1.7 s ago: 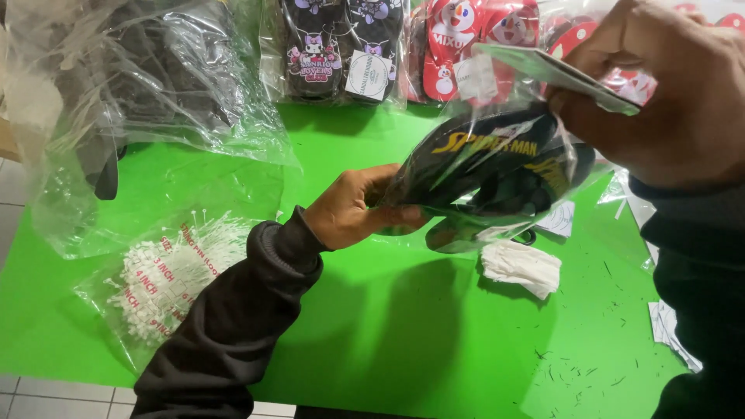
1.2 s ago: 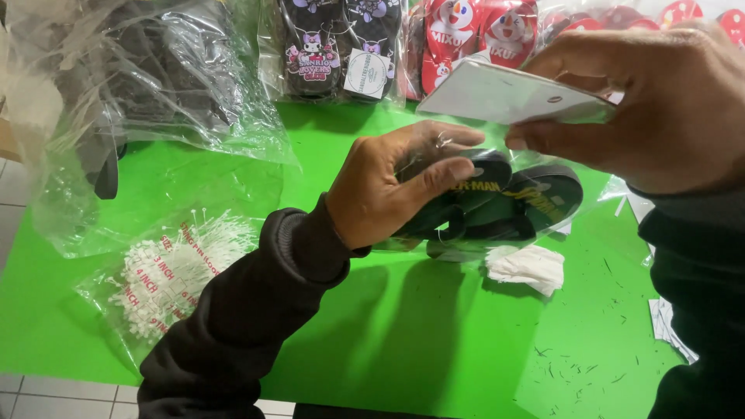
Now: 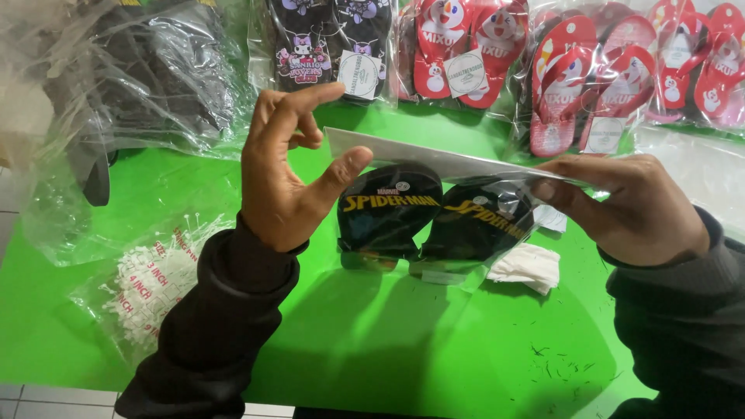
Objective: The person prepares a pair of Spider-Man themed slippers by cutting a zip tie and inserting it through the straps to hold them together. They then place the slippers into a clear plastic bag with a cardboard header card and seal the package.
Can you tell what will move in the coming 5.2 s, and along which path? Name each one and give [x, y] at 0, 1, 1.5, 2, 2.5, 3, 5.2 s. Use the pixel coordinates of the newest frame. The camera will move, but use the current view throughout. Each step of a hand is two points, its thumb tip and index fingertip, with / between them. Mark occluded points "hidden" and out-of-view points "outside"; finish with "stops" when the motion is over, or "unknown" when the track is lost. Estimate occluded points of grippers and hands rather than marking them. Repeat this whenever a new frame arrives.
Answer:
bagged pair of Spider-Man slippers with header card: [440, 209] [416, 206] [409, 205] [404, 205] [409, 198] [408, 197] [466, 52]
left hand: [359, 153]/[337, 96] [352, 123]/[355, 141] [344, 123]/[346, 137] [346, 125]/[349, 135] [341, 124]/[342, 139] [342, 118]/[343, 133] [437, 123]/[480, 82]
right hand: [543, 194]/[526, 178] [507, 156]/[493, 159] [423, 269]/[405, 210] [426, 227]/[416, 183] [495, 162]/[509, 112] [490, 134]/[485, 138] outside

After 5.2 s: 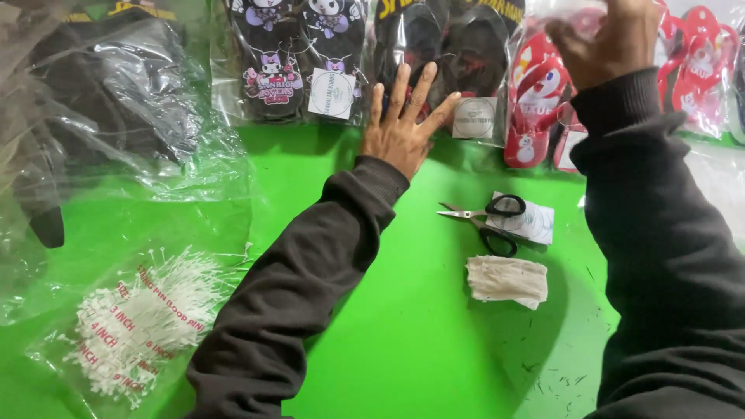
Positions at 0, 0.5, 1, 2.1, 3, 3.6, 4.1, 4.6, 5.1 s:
bagged pair of Spider-Man slippers with header card: [442, 64] [448, 64] [447, 65] [434, 102] stops
black Spider-Man slipper with size sticker: hidden hidden hidden hidden hidden hidden hidden [279, 312] [433, 211]
black Spider-Man slipper: hidden hidden hidden hidden hidden hidden hidden [226, 360] [401, 230]
folded white cloth: [508, 280] [508, 280] [508, 280] [508, 280] [508, 280] [508, 280] [508, 280] [508, 280] [483, 274]
left hand: [416, 136]/[458, 94] [384, 133]/[461, 102] [422, 162]/[465, 127] [231, 292]/[220, 257] [188, 164]/[152, 91] [166, 69]/[119, 55] [185, 97]/[95, 62] [245, 411]/[201, 291] [411, 268]/[394, 187]
right hand: [555, 9]/outside [536, 121]/[573, 55] [541, 118]/[585, 54] [429, 187]/[415, 149] [443, 276]/[425, 238] [453, 302]/[437, 265] [453, 307]/[437, 271] [472, 297]/[465, 268] [487, 310]/[474, 275]

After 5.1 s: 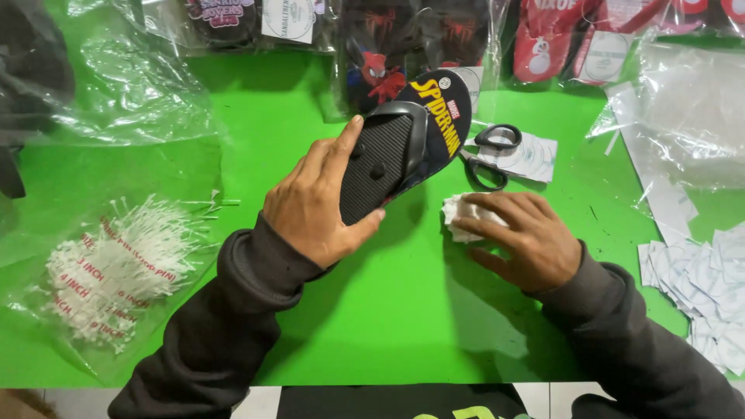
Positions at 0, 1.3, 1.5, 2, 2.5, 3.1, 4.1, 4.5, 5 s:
black Spider-Man slipper with size sticker: [402, 145] [379, 157] [384, 150] [373, 128] [380, 136] [380, 141] [416, 182] [480, 156] [413, 224]
black Spider-Man slipper: [367, 169] [337, 173] [341, 165] [328, 153] [340, 158] [342, 162] [345, 188] [267, 147] [332, 178]
folded white cloth: [475, 218] [596, 383] [558, 293] [461, 280] [636, 389] [594, 367] hidden hidden hidden
left hand: [381, 211]/[354, 117] [347, 203]/[339, 129] [346, 200]/[335, 125] [335, 191]/[308, 113] [342, 195]/[321, 118] [341, 198]/[323, 121] [350, 226]/[363, 150] [278, 176]/[253, 87] [304, 153]/[321, 125]
right hand: [472, 254]/[457, 218] [612, 376]/[596, 374] [587, 292]/[563, 286] [471, 287]/[452, 284] [653, 382]/[640, 391] [611, 366]/[603, 375] [478, 175]/[472, 157] [555, 110]/[545, 113] [437, 160]/[421, 134]

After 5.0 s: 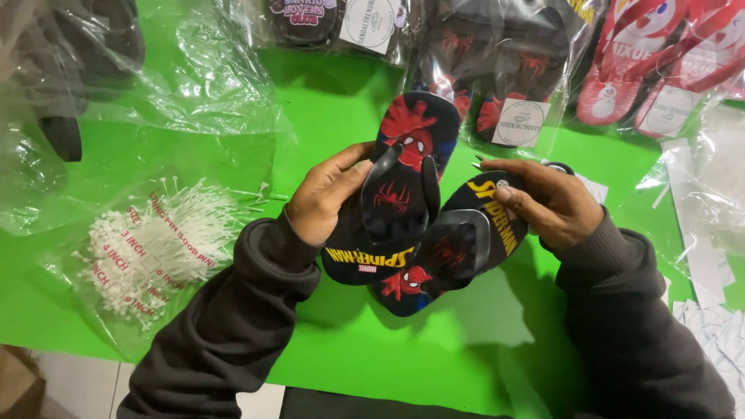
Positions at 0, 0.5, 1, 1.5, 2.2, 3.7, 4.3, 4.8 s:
black Spider-Man slipper with size sticker: [456, 247] [551, 281] [483, 252] [464, 213] stops
black Spider-Man slipper: [393, 192] [365, 275] [365, 306] [396, 242] [392, 187] stops
folded white cloth: hidden [649, 299] [649, 299] [649, 299] [560, 215] [530, 287] [599, 252] [599, 252]
black-handled scissors: [547, 170] [547, 170] [547, 170] [547, 170] [547, 170] [547, 170] [547, 170] [531, 185]
left hand: [370, 163]/[390, 138] [363, 227]/[404, 233] [349, 279]/[354, 273] [420, 275]/[414, 219] [463, 329]/[502, 275] [451, 311]/[463, 213] [474, 309]/[467, 209] [455, 231]/[433, 192]
right hand: [498, 190]/[483, 160] [600, 217]/[574, 206] [494, 186]/[475, 150] [613, 289]/[613, 241] [562, 230]/[570, 203] [536, 299]/[514, 284] [575, 278]/[577, 222] [550, 201]/[552, 169]

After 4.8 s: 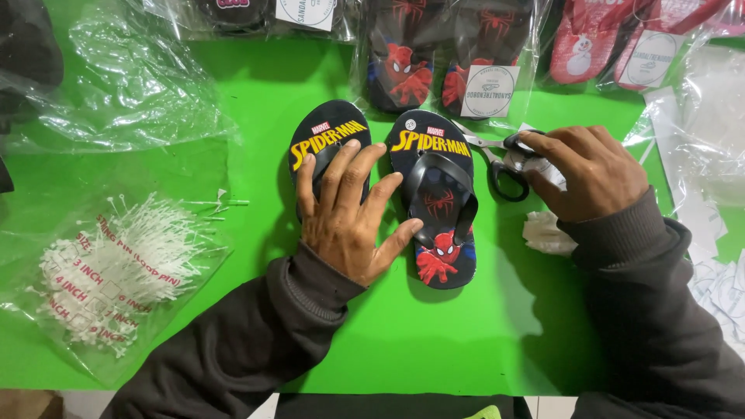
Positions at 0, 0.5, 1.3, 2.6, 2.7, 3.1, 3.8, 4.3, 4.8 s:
black Spider-Man slipper with size sticker: [434, 198] [439, 200] [450, 151] [460, 152] [460, 152] [466, 159] [476, 175] [473, 170] [477, 175]
black-handled scissors: [505, 157] [501, 165] [568, 173] [515, 211] [515, 211] [528, 216] [539, 221] stops
left hand: [422, 220]/[396, 179] [409, 168]/[437, 146] [442, 168]/[435, 134] [456, 186]/[440, 162] [458, 185]/[441, 162] [460, 192]/[445, 163] [463, 200]/[426, 123] [465, 202]/[448, 161] [469, 202]/[456, 167]
right hand: [529, 171]/[528, 136] [506, 171]/[496, 141] [571, 195]/[571, 141] [498, 243]/[523, 195] [501, 241]/[522, 195] [522, 241]/[529, 198] [539, 246]/[546, 199] [536, 242]/[541, 198] [546, 252]/[551, 202]

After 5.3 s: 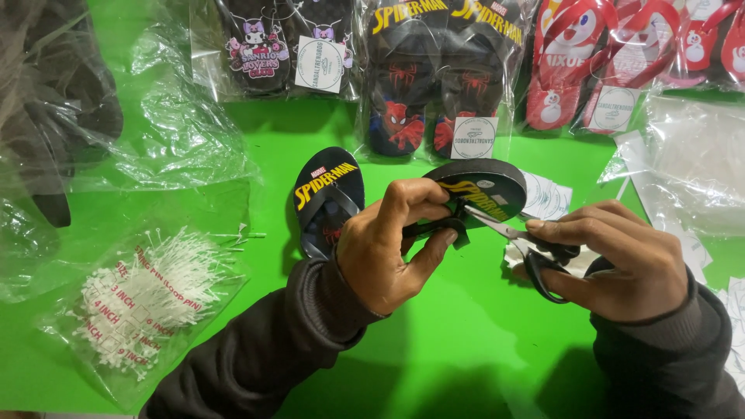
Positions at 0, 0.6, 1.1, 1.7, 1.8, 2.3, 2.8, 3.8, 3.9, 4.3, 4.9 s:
black Spider-Man slipper with size sticker: [459, 207] [448, 205] [444, 203] [445, 204] [445, 204] [437, 217] [415, 213] [420, 233] [415, 243] [401, 247] [396, 248]
black-handled scissors: [524, 242] [515, 249] [513, 237] [513, 236] [514, 236] [535, 248] [481, 265] [480, 272] [475, 279] [463, 295] [461, 296]
left hand: [451, 230]/[432, 196] [448, 226]/[414, 139] [441, 221]/[423, 147] [439, 220]/[429, 145] [440, 220]/[428, 145] [448, 225]/[422, 160] [413, 209]/[405, 162] [399, 219]/[391, 195] [401, 244]/[385, 205] [396, 289]/[359, 211] [394, 296]/[355, 210]
right hand: [531, 272]/[536, 230] [522, 286]/[509, 249] [526, 264]/[510, 239] [526, 261]/[509, 236] [522, 259]/[507, 236] [550, 296]/[529, 244] [471, 304]/[486, 244] [474, 303]/[484, 253] [471, 308]/[478, 262] [457, 321]/[464, 276] [455, 314]/[463, 276]

